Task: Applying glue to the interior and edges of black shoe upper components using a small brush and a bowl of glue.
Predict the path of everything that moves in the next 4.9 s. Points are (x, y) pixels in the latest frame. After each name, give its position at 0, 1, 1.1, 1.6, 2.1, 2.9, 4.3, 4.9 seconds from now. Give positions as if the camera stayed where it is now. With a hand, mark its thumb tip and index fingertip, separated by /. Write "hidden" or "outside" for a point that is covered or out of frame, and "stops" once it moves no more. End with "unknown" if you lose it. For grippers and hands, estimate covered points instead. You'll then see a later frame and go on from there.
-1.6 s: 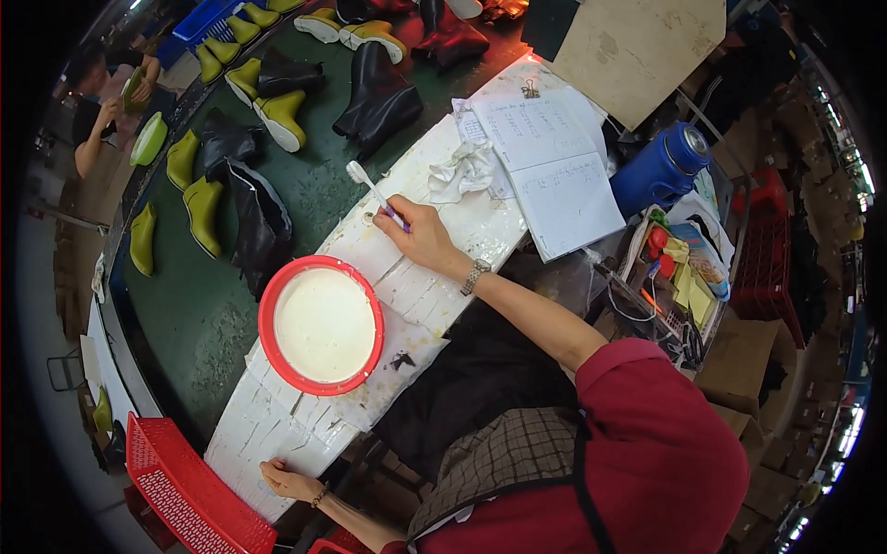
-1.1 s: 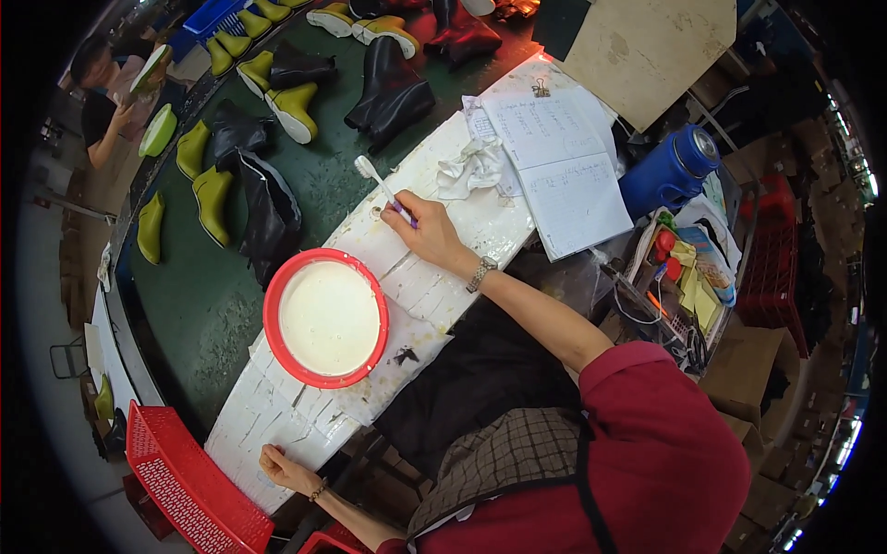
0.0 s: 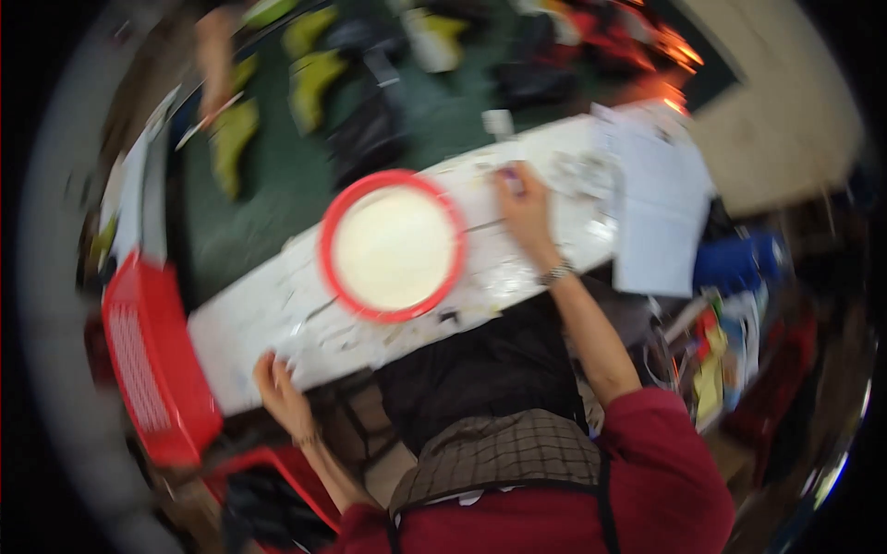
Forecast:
white and purple toothbrush: (506, 152) (551, 141) (536, 147) (513, 157) (363, 215) (470, 238) (424, 251) (441, 232)
black leather boot upper: hidden (225, 496) (238, 496) (274, 467) (381, 376) (311, 380) (345, 357) (285, 305)
left hand: (281, 360)/(272, 347) (230, 487)/(218, 510) (245, 504)/(242, 529) (193, 475)/(191, 495) (347, 372)/(387, 360) (312, 387)/(302, 356) (346, 365)/(341, 336) (280, 296)/(254, 278)
right hand: (501, 175)/(505, 177) (528, 166)/(530, 167) (519, 173)/(521, 169) (504, 175)/(509, 175) (376, 300)/(368, 252) (480, 244)/(491, 239) (446, 255)/(430, 241) (458, 242)/(453, 223)

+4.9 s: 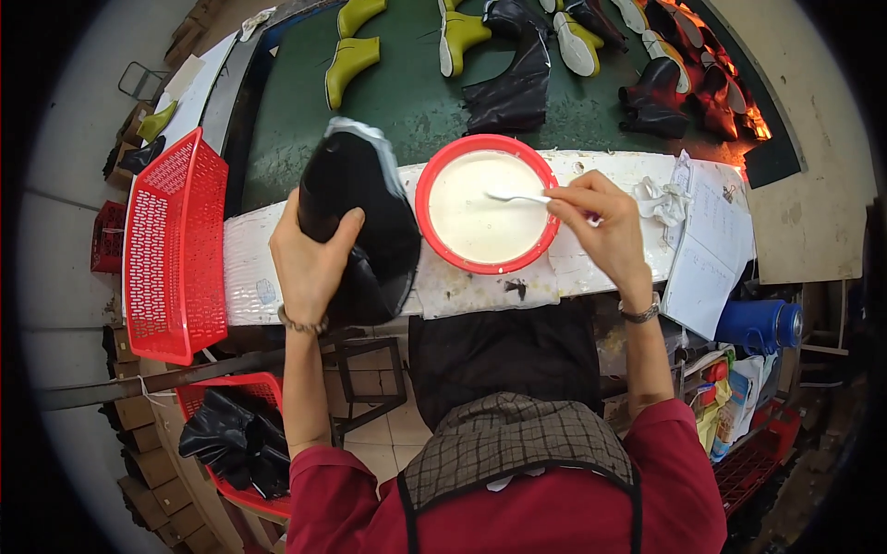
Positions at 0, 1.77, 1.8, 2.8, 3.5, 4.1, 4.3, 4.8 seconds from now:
white and purple toothbrush: (538, 201) (520, 221) (520, 228) (524, 201) (508, 202) (582, 113) (600, 152) (619, 155)
black leather boot upper: (358, 226) (407, 181) (403, 176) (394, 267) (452, 285) (383, 188) (369, 120) (418, 27)
left hand: (357, 215)/(332, 190) (421, 280)/(359, 200) (417, 272)/(354, 195) (344, 320)/(353, 292) (396, 336)/(425, 306) (351, 246)/(386, 223) (351, 158)/(367, 154) (438, 59)/(421, 57)
right hand: (550, 214)/(551, 195) (536, 228)/(533, 207) (535, 233)/(532, 213) (549, 199)/(543, 181) (530, 201)/(520, 186) (582, 116)/(567, 122) (602, 160)/(589, 168) (615, 162)/(606, 162)

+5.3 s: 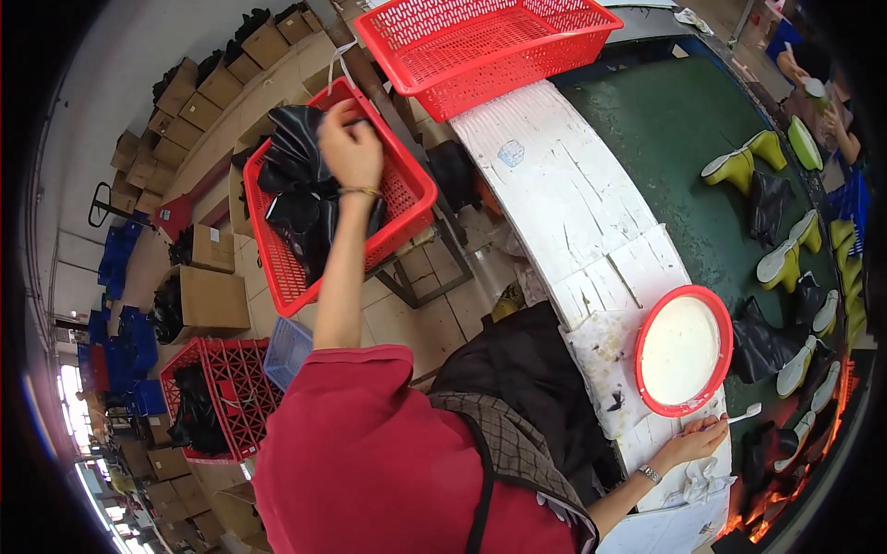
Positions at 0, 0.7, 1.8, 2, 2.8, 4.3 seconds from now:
white and purple toothbrush: (730, 420) (733, 407) (697, 375) (700, 381) (701, 335) (733, 375)
black leather boot upper: (298, 145) (540, 174) (606, 342) (630, 322) (611, 346) (677, 326)
left hand: (365, 121)/(349, 108) (474, 165)/(489, 132) (620, 328)/(620, 318) (650, 305)/(654, 297) (621, 337)/(630, 324) (606, 314)/(647, 274)
right hand: (727, 419)/(725, 408) (722, 418)/(718, 408) (701, 393)/(714, 382) (697, 394)/(711, 383) (710, 358)/(720, 344) (724, 392)/(738, 385)

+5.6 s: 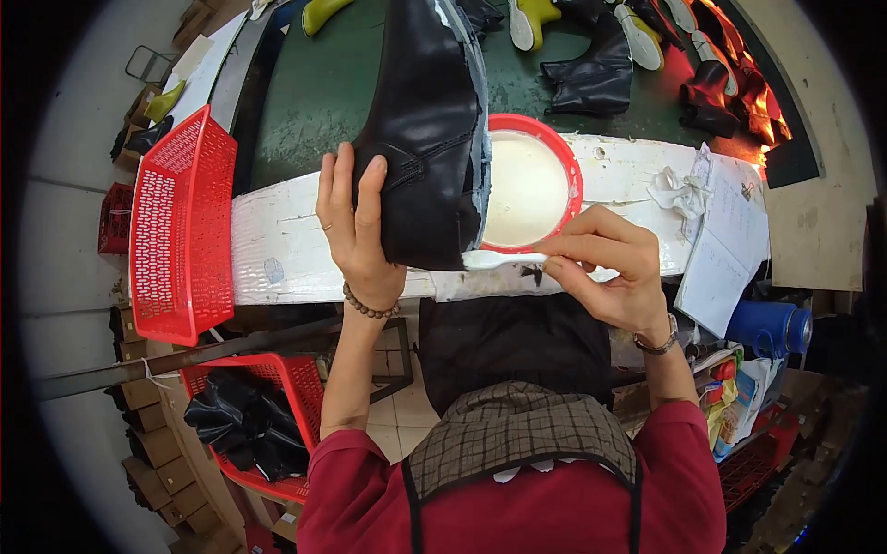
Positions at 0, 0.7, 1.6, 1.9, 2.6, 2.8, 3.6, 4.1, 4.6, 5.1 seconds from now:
white and purple toothbrush: (524, 259) (515, 186) (507, 194) (502, 184) (627, 139) (615, 142) (601, 143) (588, 182) (588, 207) (527, 189)
black leather boot upper: (427, 138) (404, 251) (481, 279) (470, 249) (471, 85) stops
black leather boot upper: hidden hidden hidden hidden hidden hidden (169, 432) (336, 220) (372, 243) (419, 281)
left hand: (421, 204)/(370, 157) (341, 288)/(348, 274) (412, 308)/(436, 284) (400, 294)/(415, 277) (423, 106)/(433, 79) (323, 180)/(316, 150) (201, 454)/(192, 449) (335, 214)/(302, 187) (352, 219)/(352, 202) (412, 246)/(417, 246)
right hand: (552, 261)/(547, 244) (554, 182)/(548, 164) (539, 193)/(533, 180) (535, 172)/(530, 157) (622, 154)/(617, 152) (613, 150)/(607, 145) (607, 159)/(598, 157) (602, 188)/(600, 179) (603, 213)/(601, 201) (551, 195)/(543, 181)

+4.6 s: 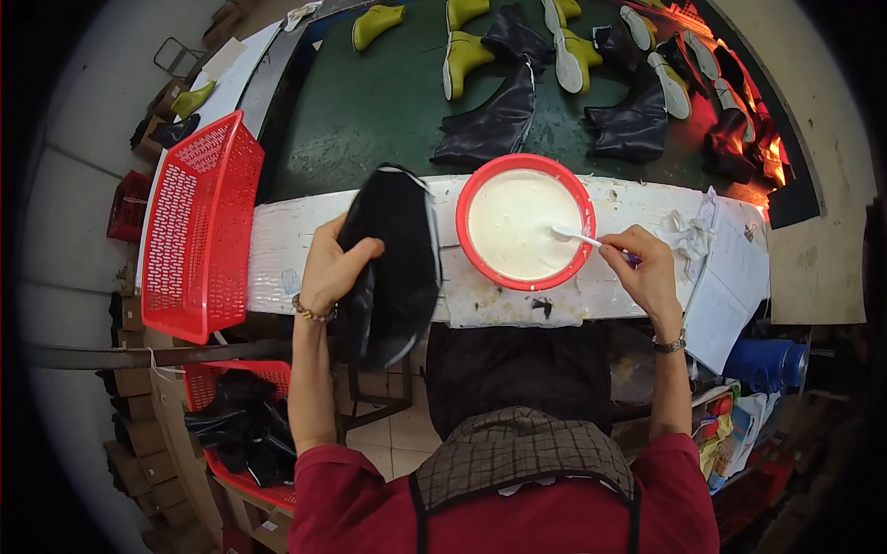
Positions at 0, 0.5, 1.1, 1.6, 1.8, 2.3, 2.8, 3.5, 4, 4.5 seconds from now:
white and purple toothbrush: (593, 242) (537, 224) (558, 225) (588, 224) (591, 228) (530, 245) (563, 195) (522, 284) (579, 210) (559, 233)
black leather boot upper: (388, 266) (435, 303) (397, 230) (395, 251) (389, 248) (414, 212) (453, 229) (429, 183) (391, 232) (404, 276)
left hand: (372, 241)/(372, 225) (429, 270)/(433, 271) (384, 200)/(380, 190) (403, 329)/(359, 242) (376, 318)/(364, 250) (394, 287)/(363, 243) (401, 300)/(363, 262) (423, 245)/(371, 200) (322, 279)/(330, 255) (330, 294)/(332, 284)
right hand: (606, 249)/(605, 237) (559, 231)/(553, 217) (572, 237)/(571, 223) (599, 235)/(601, 227) (602, 238)/(603, 230) (551, 255)/(547, 239) (575, 213)/(574, 197) (547, 285)/(545, 265) (592, 219)/(593, 207) (570, 236)/(567, 221)

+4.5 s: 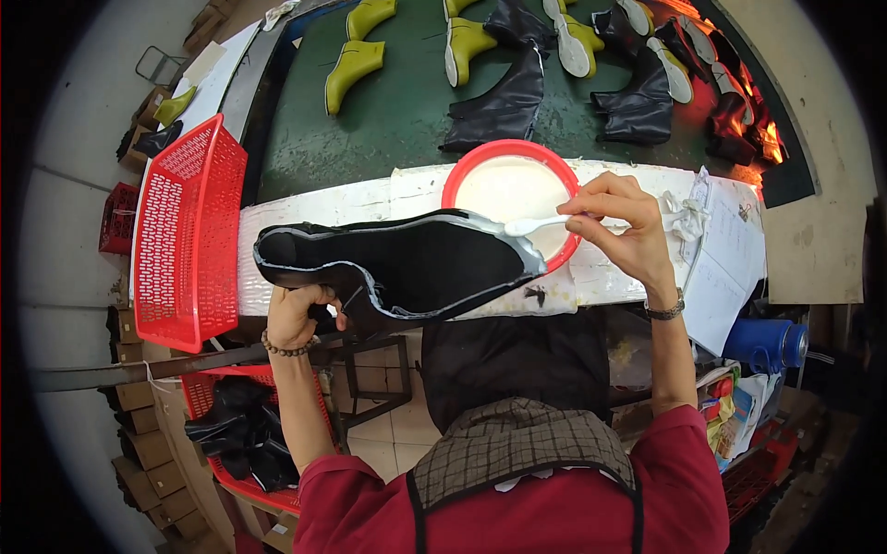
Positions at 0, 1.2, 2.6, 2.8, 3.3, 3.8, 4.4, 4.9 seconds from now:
white and purple toothbrush: (557, 220) (489, 209) (617, 163) (614, 166) (616, 165) (582, 215) (606, 226) (555, 212)
black leather boot upper: (398, 270) (477, 284) (412, 38) stops
black leather boot upper: hidden hidden (228, 413) (231, 413) (269, 308) (369, 235) (389, 285) (481, 321)
left hand: (323, 292)/(325, 282) (406, 308)/(428, 287) (234, 422)/(221, 432) (241, 413)/(236, 417) (252, 347)/(249, 321) (408, 218)/(354, 169) (405, 245)/(407, 219) (512, 313)/(521, 288)
right hand: (569, 223)/(565, 207) (525, 198)/(516, 181) (614, 171)/(608, 176) (615, 176)/(610, 178) (616, 181)/(609, 181) (596, 223)/(598, 214) (604, 241)/(608, 224) (544, 254)/(543, 226)

